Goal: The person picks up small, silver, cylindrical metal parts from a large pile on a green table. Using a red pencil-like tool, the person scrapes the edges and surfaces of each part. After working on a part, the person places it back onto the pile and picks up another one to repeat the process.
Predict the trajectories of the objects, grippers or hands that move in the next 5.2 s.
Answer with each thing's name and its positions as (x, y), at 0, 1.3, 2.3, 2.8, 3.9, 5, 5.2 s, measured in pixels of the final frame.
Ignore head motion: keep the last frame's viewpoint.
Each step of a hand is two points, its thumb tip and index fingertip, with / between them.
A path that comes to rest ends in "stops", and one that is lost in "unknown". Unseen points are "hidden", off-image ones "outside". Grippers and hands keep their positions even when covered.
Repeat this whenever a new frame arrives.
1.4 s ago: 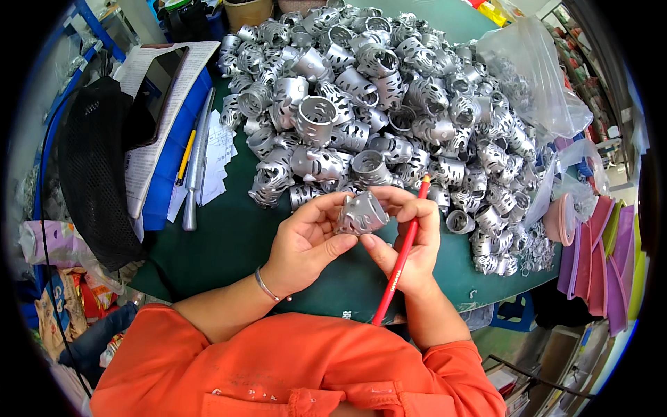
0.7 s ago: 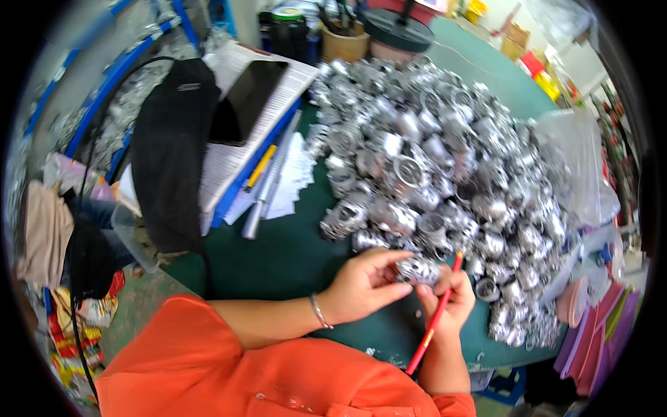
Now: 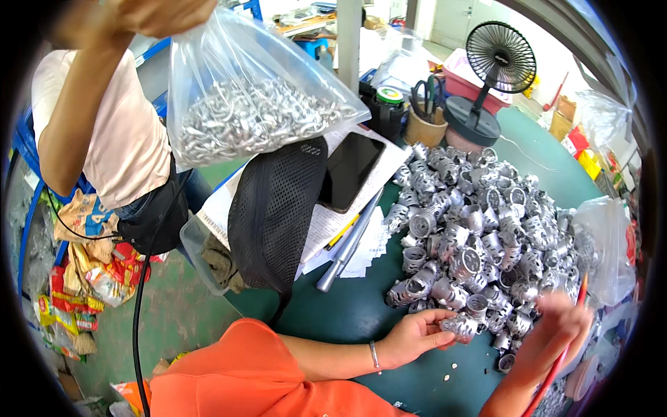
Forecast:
red pencil-like scraping tool: (560, 357) hidden (562, 408) hidden (472, 364) (480, 366) (483, 365)
clear plastic bag of small metal pieces: (255, 99) (606, 282) (578, 386) (572, 395) stops
silver perforated cylindrical metal part: (460, 327) (437, 312) (438, 323) (440, 328) (452, 330) (449, 338) (450, 342)
left hand: (450, 335)/(458, 315) (429, 316)/(435, 300) (428, 327)/(436, 310) (431, 332)/(440, 311) (437, 340)/(447, 314) (438, 358)/(451, 324) (438, 362)/(455, 329)

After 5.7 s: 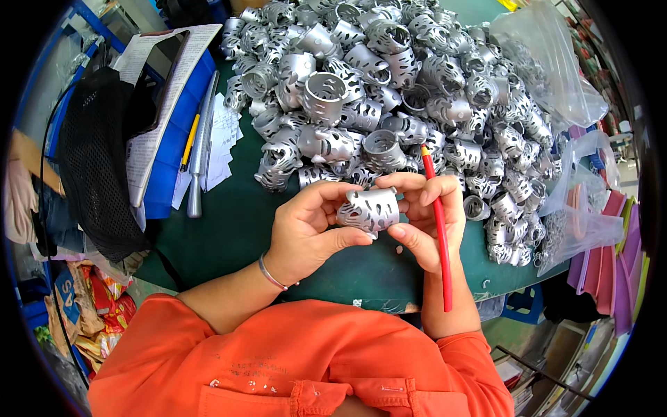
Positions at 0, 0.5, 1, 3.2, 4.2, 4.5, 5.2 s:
red pencil-like scraping tool: (440, 229) (432, 233) (436, 250) (380, 204) hidden hidden (437, 237)
silver perforated cylindrical metal part: (369, 211) (373, 208) (382, 229) (335, 208) (336, 210) (338, 223) (366, 232)
left hand: (365, 239)/(360, 188) (363, 229)/(360, 186) (372, 246)/(376, 210) (356, 211)/(353, 191) (345, 211)/(345, 198) (353, 222)/(353, 198) (373, 248)/(376, 207)
right hand: (391, 227)/(424, 196) (377, 233)/(421, 204) (370, 256)/(423, 233) (368, 179)/(379, 167) unknown

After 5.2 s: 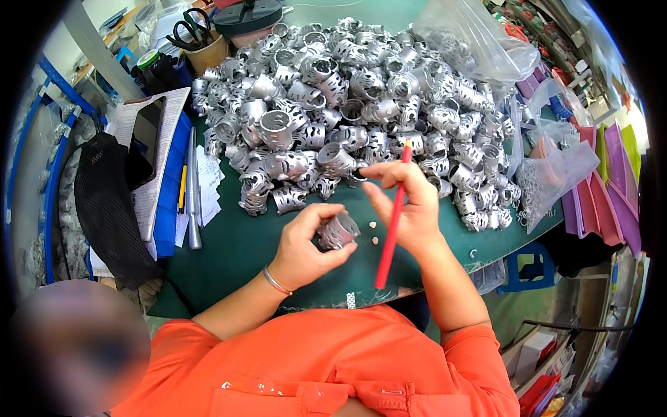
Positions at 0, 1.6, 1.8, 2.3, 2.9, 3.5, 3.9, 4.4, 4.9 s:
red pencil-like scraping tool: (394, 216) (416, 170) (428, 42) (406, 221) (398, 244) (389, 246) (401, 239) (361, 235) (370, 232)
silver perforated cylindrical metal part: (337, 160) (316, 213) (312, 218) (314, 219) (315, 218) (314, 219) (314, 219) (313, 218) (320, 206)
left hand: (349, 244)/(340, 208) (333, 231)/(316, 204) (329, 227)/(311, 197) (334, 227)/(316, 197) (333, 227)/(317, 198) (332, 228)/(319, 197) (333, 228)/(316, 200) (329, 232)/(311, 203) (323, 228)/(294, 202)
right hand: (371, 186)/(384, 184) (368, 170)/(369, 168) (352, 26)/(359, 34) (364, 197)/(373, 204) (351, 217)/(362, 221) (341, 215)/(352, 219) (355, 210)/(364, 216) (323, 227)/(339, 208) (330, 221)/(351, 203)

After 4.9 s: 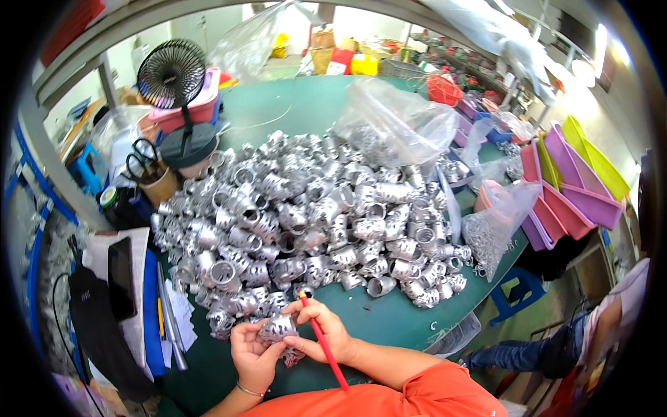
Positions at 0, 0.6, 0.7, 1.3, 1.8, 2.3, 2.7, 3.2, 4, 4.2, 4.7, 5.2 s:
red pencil-like scraping tool: (323, 342) (320, 343) (320, 342) (345, 333) (465, 84) (429, 95) (427, 137) (406, 257) (321, 317) stops
silver perforated cylindrical metal part: (277, 328) (275, 325) (275, 326) (284, 325) (289, 322) (275, 328) (277, 328) (285, 324) (283, 320) (284, 322) stops
left hand: (285, 343)/(257, 326) (271, 336)/(266, 327) (275, 341)/(270, 331) (288, 337)/(287, 334) (291, 333)/(293, 334) (280, 339)/(279, 336) (279, 339)/(281, 334) (282, 336)/(261, 321) (263, 330)/(268, 314) (260, 329)/(271, 315) (285, 341)/(271, 316) (287, 340)/(277, 317)
right hand: (288, 339)/(301, 323) (289, 339)/(302, 325) (288, 340)/(299, 325) (320, 306)/(311, 290) (462, 75)/(463, 85) (426, 88)/(432, 92) (435, 94)/(439, 97) (402, 244)/(397, 241) (294, 329)/(300, 303) (296, 332)/(301, 305) (300, 323)/(300, 302) (300, 327)/(298, 300)

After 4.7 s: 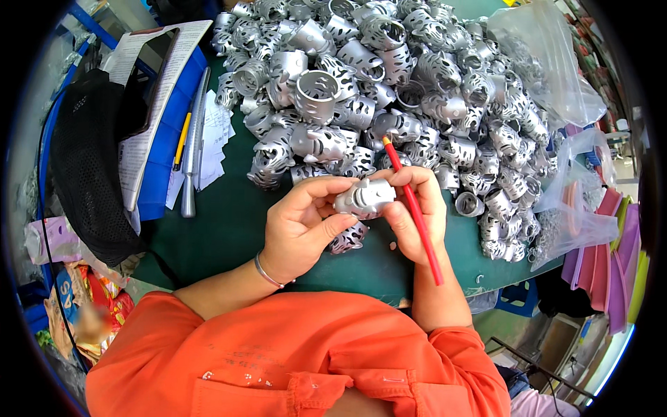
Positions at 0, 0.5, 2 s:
red pencil-like scraping tool: (414, 211) (419, 209) (455, 248)
right hand: (388, 207)/(395, 178) (383, 213)/(397, 176) (409, 212)/(422, 220)

